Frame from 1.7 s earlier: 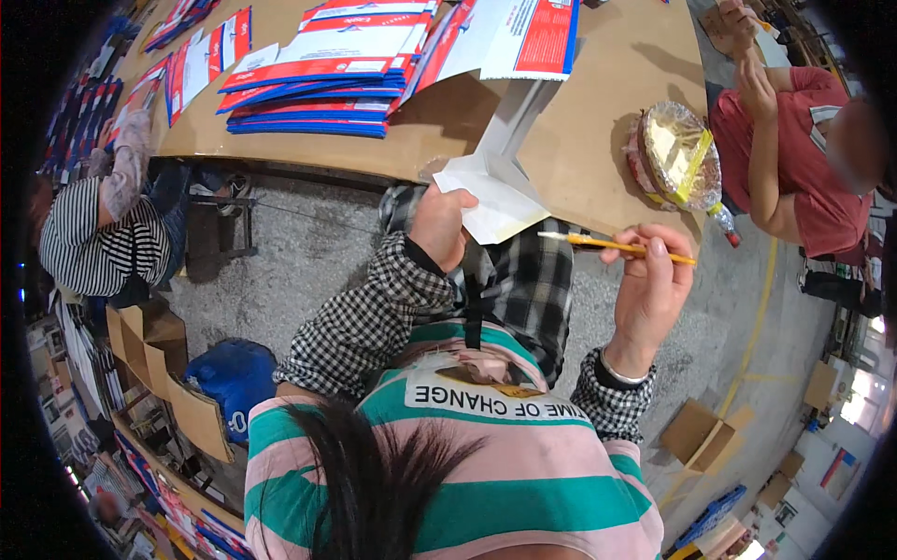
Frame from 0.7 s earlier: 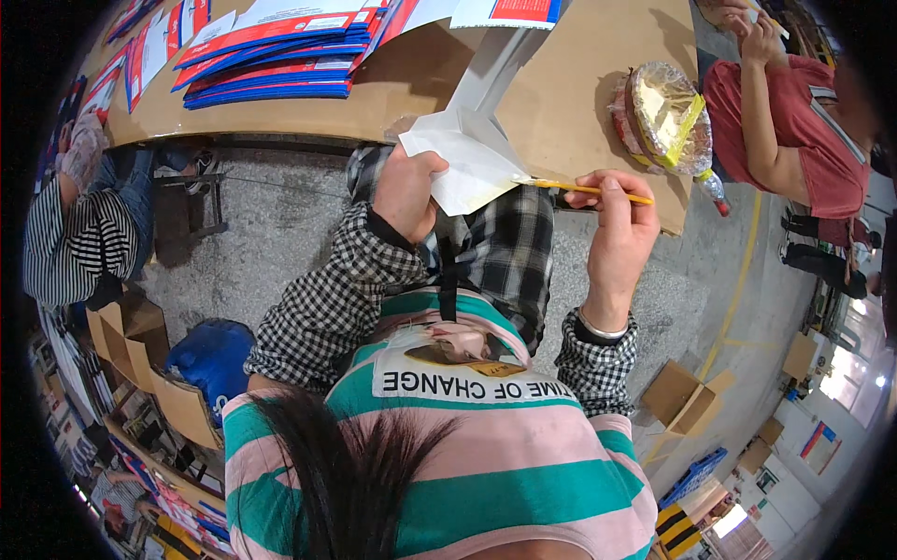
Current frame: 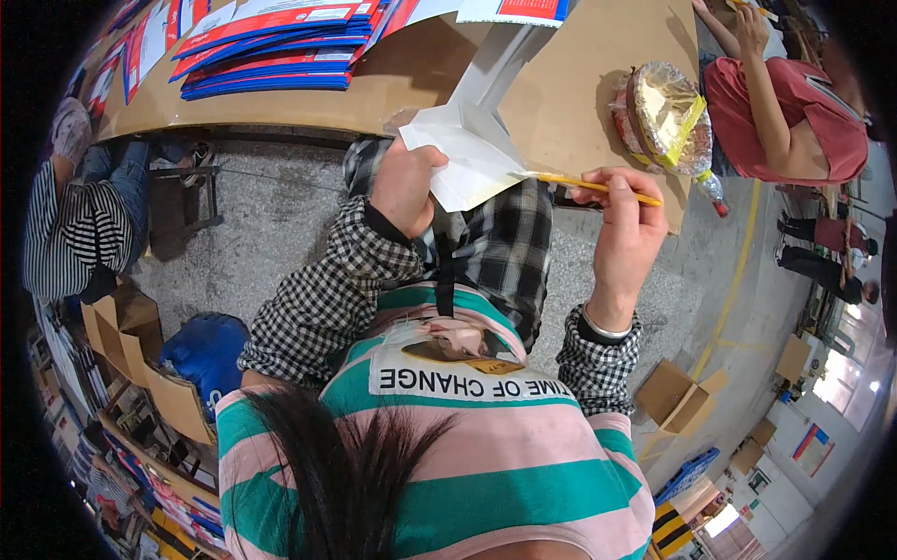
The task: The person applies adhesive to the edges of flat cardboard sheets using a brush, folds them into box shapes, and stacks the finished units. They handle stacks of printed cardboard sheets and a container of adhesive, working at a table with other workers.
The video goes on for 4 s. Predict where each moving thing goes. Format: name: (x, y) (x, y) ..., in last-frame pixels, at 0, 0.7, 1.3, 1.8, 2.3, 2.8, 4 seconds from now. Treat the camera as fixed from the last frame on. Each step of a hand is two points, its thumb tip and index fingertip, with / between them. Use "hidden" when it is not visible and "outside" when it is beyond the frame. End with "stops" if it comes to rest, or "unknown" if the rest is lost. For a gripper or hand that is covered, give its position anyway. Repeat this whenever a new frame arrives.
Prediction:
yellow-handled glue brush: (586, 185) (575, 198) (576, 201) (568, 203) (573, 200) (559, 211) (550, 229)
red, white and blue Eagle carton: (493, 34) (493, 34) (497, 36) outside (495, 21) (498, 24) (512, 24)
left hand: (443, 154)/(453, 121) (444, 153)/(453, 119) (446, 151)/(456, 118) (445, 150)/(457, 114) (447, 144)/(454, 113) (456, 146)/(463, 110) (455, 140)/(461, 106)
right hand: (613, 178)/(604, 171) (597, 189)/(588, 183) (593, 197)/(582, 192) (570, 200)/(562, 196) (593, 201)/(584, 195) (567, 210)/(560, 209) (568, 257)/(554, 249)

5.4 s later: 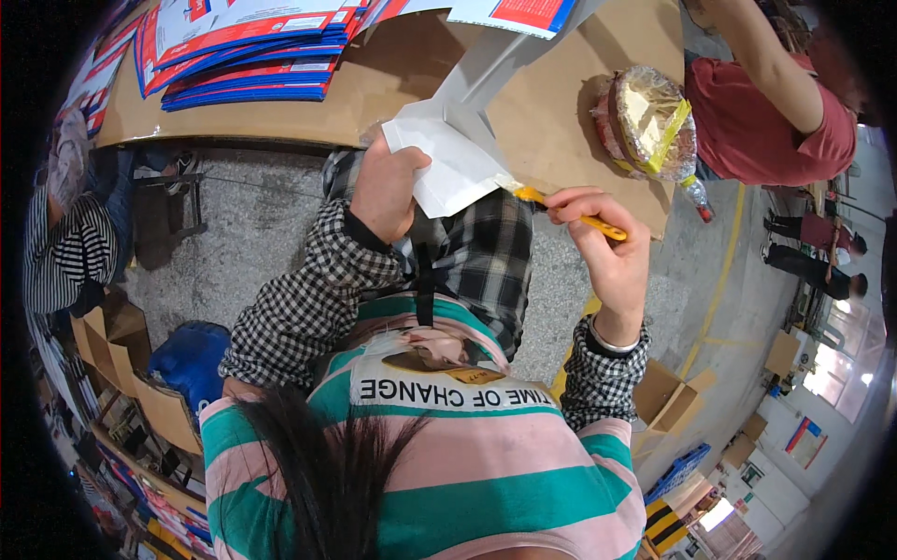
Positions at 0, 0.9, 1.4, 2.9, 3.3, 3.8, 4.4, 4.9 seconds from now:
yellow-handled glue brush: (563, 207) (856, 151) (652, 203) (676, 165) (688, 144) (634, 163) (684, 194) (697, 219)
red, white and blue Eagle carton: (491, 31) (462, 61) (444, 71) (439, 71) (436, 72) (446, 72) stops
left hand: (426, 156)/(434, 123) (363, 168)/(374, 173) (316, 177)/(330, 178) (327, 182)/(331, 176) (323, 181)/(328, 175) (329, 178)/(334, 171) stops

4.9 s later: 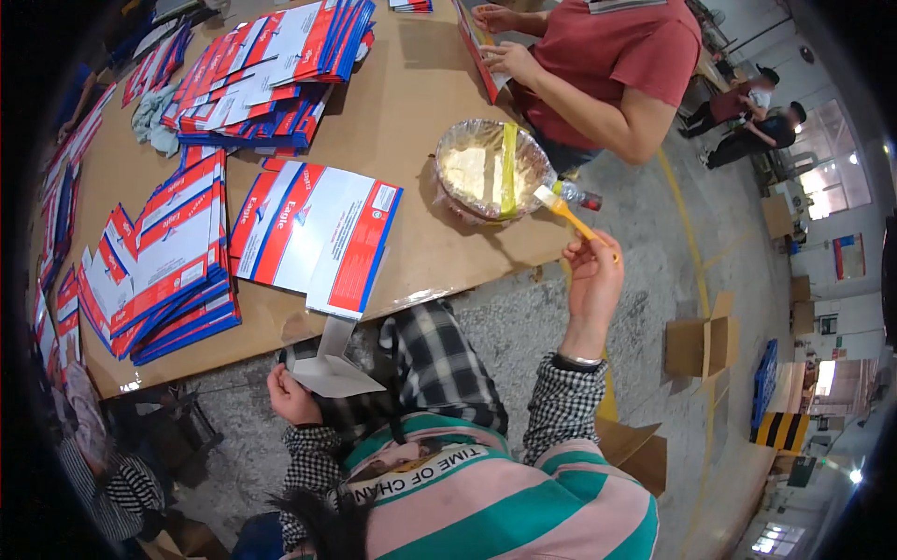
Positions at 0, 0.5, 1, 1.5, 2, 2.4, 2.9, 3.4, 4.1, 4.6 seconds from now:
yellow-handled glue brush: (576, 223) (547, 201) (542, 205) (539, 206) (542, 208) (557, 196) (540, 205) (547, 204) (543, 202) (555, 199)
right hand: (600, 241)/(596, 230) (582, 212)/(572, 203) (573, 214)/(571, 205) (569, 214)/(567, 203) (574, 215)/(571, 205) (590, 209)/(583, 198) (570, 215)/(564, 204) (580, 210)/(575, 200) (574, 206)/(575, 196) (587, 205)/(580, 201)

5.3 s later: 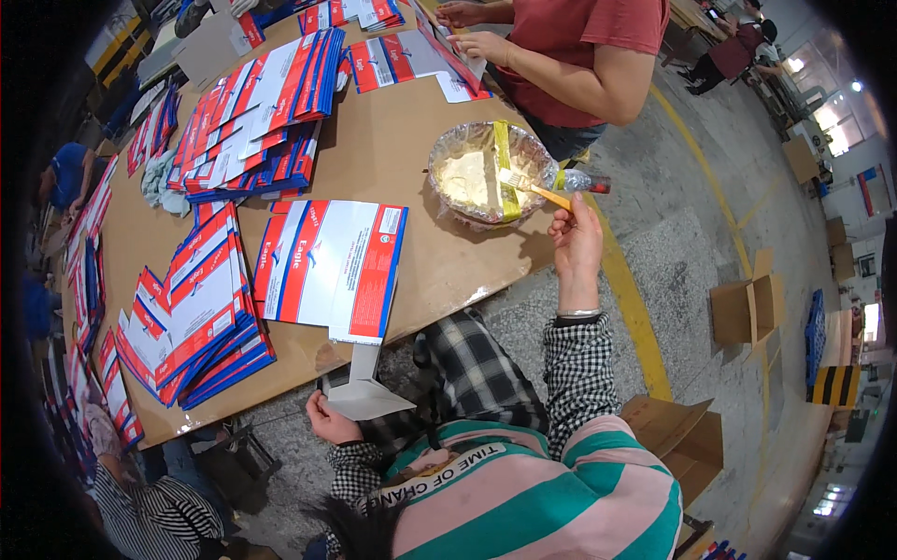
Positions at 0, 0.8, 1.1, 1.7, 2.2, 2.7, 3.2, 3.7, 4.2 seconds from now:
yellow-handled glue brush: (544, 193) (501, 168) (491, 164) (551, 192) (542, 198) (556, 200) (542, 201) stops
red, white and blue Eagle carton: (331, 269) (331, 268) (331, 268) (331, 268) (331, 268) (331, 268) (324, 283) (330, 279) (330, 288)
left hand: (320, 398)/(320, 391) (291, 301)/(280, 269) (457, 216)/(454, 188) (255, 402)/(255, 396) (325, 420)/(327, 417) (337, 414)/(334, 407) (396, 403)/(323, 394) (393, 409)/(314, 403) (386, 416)/(309, 411)
right hand: (579, 196)/(573, 204) (543, 170)/(535, 182) (530, 162)/(523, 177) (583, 206)/(582, 201) (573, 202)/(569, 199) (594, 200)/(586, 199) (441, 254)/(432, 227) (412, 268)/(389, 247) (409, 291)/(379, 272)

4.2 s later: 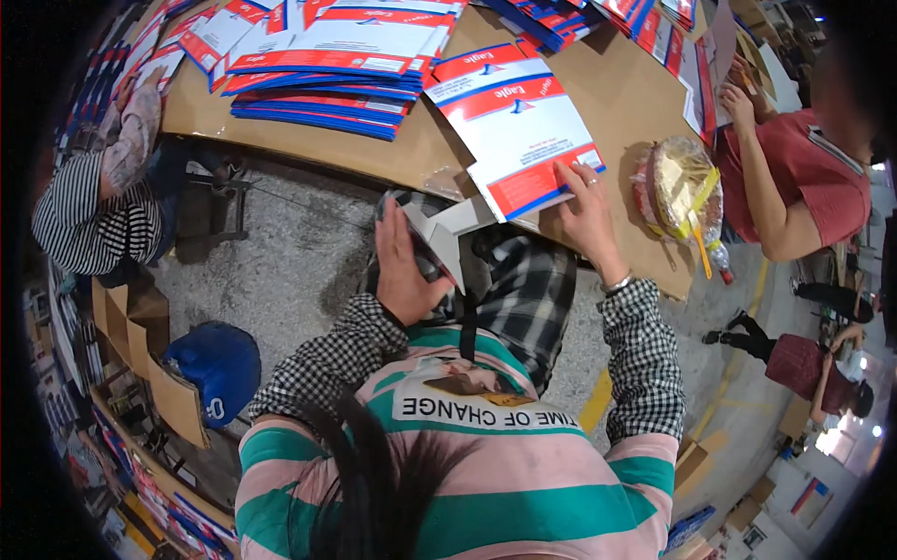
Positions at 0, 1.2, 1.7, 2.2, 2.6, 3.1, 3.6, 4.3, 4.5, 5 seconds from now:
red, white and blue Eagle carton: (513, 134) (518, 139) (529, 156) (531, 156) (529, 159) (527, 160) (535, 161) (549, 143) (569, 138) (554, 94)
left hand: (451, 276)/(400, 209) (428, 253)/(412, 181) (440, 237)/(443, 171) (445, 237)/(448, 178) (444, 240)/(445, 185) (392, 201)/(357, 172) (451, 220)/(457, 239) (434, 237)/(440, 239) (428, 228)/(424, 218) (376, 198)/(369, 171)
right hand: (564, 201)/(562, 165) (569, 208)/(563, 183) (554, 229)/(556, 205) (551, 231)/(555, 207) (546, 238)/(551, 218) (540, 229)/(547, 211) (551, 226)/(553, 219) (576, 215)/(571, 222) (585, 213)/(575, 220) (581, 218)/(564, 205)

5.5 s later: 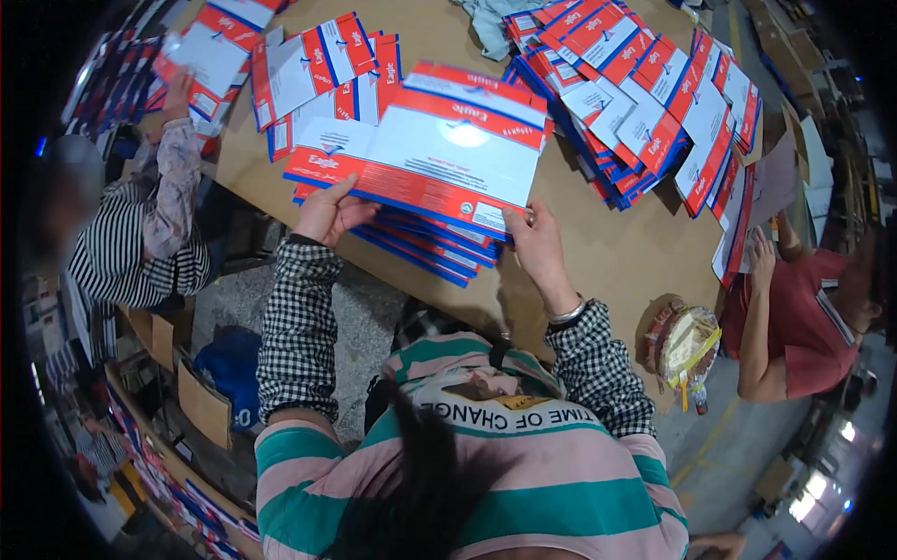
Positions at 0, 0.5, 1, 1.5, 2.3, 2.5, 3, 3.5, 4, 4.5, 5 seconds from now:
red, white and blue Eagle carton: (451, 154) (455, 161) (455, 192) (511, 200) hidden hidden hidden hidden hidden hidden hidden
stack of flat Eagle cartons: (413, 231) (413, 231) (400, 165) (514, 120) (523, 186) (519, 176) (521, 168) (521, 154) (531, 139) (527, 149) (518, 152)
left hand: (350, 171)/(364, 182) (336, 159)/(331, 167) (332, 187)/(338, 187) (361, 179)/(360, 142) (433, 153)/(419, 127) (422, 161)/(411, 142) (431, 166)/(412, 139) (444, 129)/(409, 102) (433, 190)/(414, 137) (428, 205)/(418, 137) (433, 196)/(418, 138)
right hand: (506, 212)/(513, 204) (504, 184)/(519, 213) (499, 224)/(499, 229) (580, 244)/(591, 227) (607, 268)/(627, 237) (615, 260)/(626, 238) (614, 258)/(624, 242) (612, 267)/(623, 250) (614, 264)/(631, 240) (609, 288)/(627, 264) (613, 286)/(627, 261)

